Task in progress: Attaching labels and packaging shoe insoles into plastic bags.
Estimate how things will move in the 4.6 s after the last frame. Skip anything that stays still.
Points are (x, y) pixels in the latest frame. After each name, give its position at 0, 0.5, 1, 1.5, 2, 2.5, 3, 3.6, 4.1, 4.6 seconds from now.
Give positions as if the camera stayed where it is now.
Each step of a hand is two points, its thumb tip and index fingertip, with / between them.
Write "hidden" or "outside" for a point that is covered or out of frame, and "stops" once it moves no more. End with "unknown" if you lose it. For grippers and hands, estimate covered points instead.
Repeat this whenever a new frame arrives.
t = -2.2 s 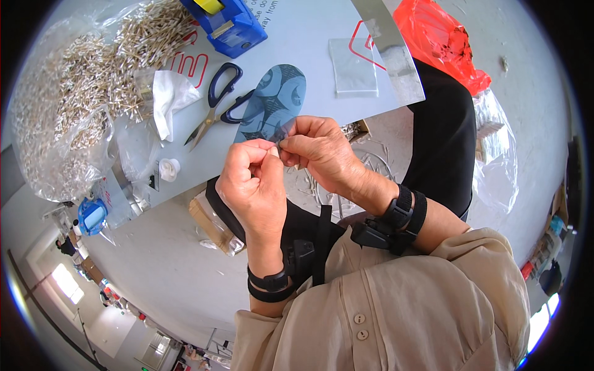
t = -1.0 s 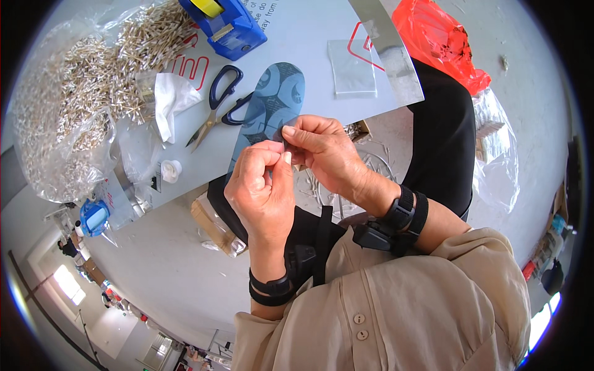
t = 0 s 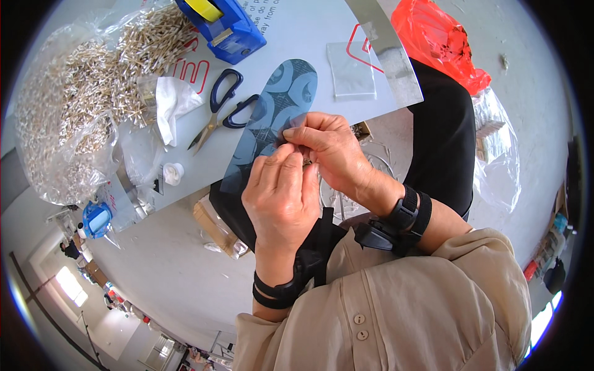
blue patterned translucent insole sheet: (267, 125) (271, 125) (269, 124) (265, 126) (258, 133) (259, 136) (259, 136) (259, 138) (269, 123) (269, 126)
left hand: (307, 164)/(298, 154) (257, 134)/(246, 144) (276, 148)/(252, 161) (276, 149)/(264, 154) (270, 149)/(258, 160) (270, 153)/(260, 163) (269, 152)/(261, 159) (268, 152)/(256, 162) (296, 158)/(279, 143) (288, 154)/(277, 143)
right hand: (288, 130)/(289, 137) (291, 143)/(293, 144) (294, 149)/(291, 147) (283, 149)/(291, 154) (291, 153)/(289, 158) (296, 151)/(291, 162) (287, 152)/(292, 161) (293, 157)/(290, 157) (300, 133)/(288, 146) (304, 102)/(285, 126)

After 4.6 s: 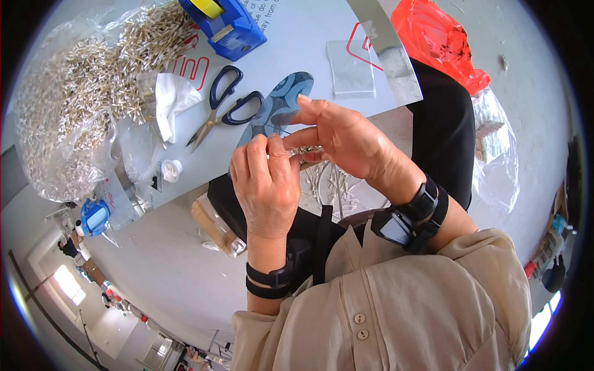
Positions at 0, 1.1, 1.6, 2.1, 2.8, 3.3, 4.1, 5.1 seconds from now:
blue patterned translucent insole sheet: (267, 122) (283, 140) (300, 189) (263, 162) (249, 174) (228, 194) (209, 204) (236, 192)
navy-handled scissors: (217, 112) (217, 112) (217, 112) (217, 112) (217, 112) (217, 112) (257, 137) (303, 206)
left hand: (286, 151)/(276, 140) (253, 147)/(263, 155) (277, 156)/(267, 159) (229, 187)/(230, 178) (257, 167)/(253, 164) (227, 185)/(220, 180) (207, 193)/(196, 189) (236, 181)/(230, 177)
right hand: (303, 98)/(284, 123) (309, 140)/(290, 85) (293, 183)/(293, 178) (287, 159)/(283, 153) (271, 155)/(272, 153) (252, 125)/(255, 126) (288, 146)/(284, 127) (340, 231)/(324, 228)

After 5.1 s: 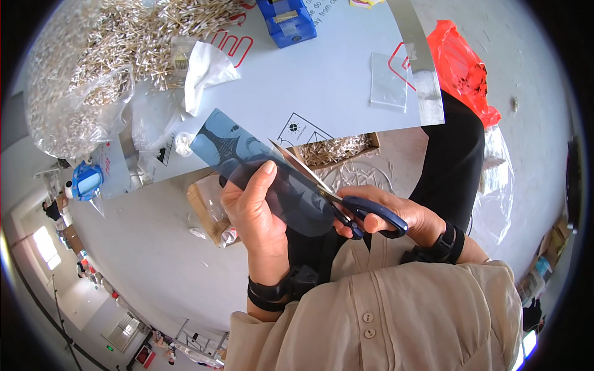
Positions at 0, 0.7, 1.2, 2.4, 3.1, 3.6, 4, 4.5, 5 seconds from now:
blue patterned translucent insole sheet: (265, 174) (263, 178) (269, 170) (276, 170) (276, 171) (276, 170) (277, 171) (278, 170) (269, 170)
left hand: (268, 164)/(262, 159) (248, 162)/(249, 150) (269, 161)/(262, 152) (284, 162)/(276, 154) (285, 164)/(277, 155) (285, 162)/(278, 154) (286, 162)/(277, 155) (286, 160)/(278, 154) (275, 161)/(270, 153)
right hand: (374, 226)/(345, 226) (397, 229)/(352, 229) (369, 237)/(344, 224) (355, 223)/(349, 226) (355, 222)/(351, 226) (353, 221)/(351, 227) (352, 222)/(349, 229) (350, 223)/(347, 230) (349, 214)/(350, 216)

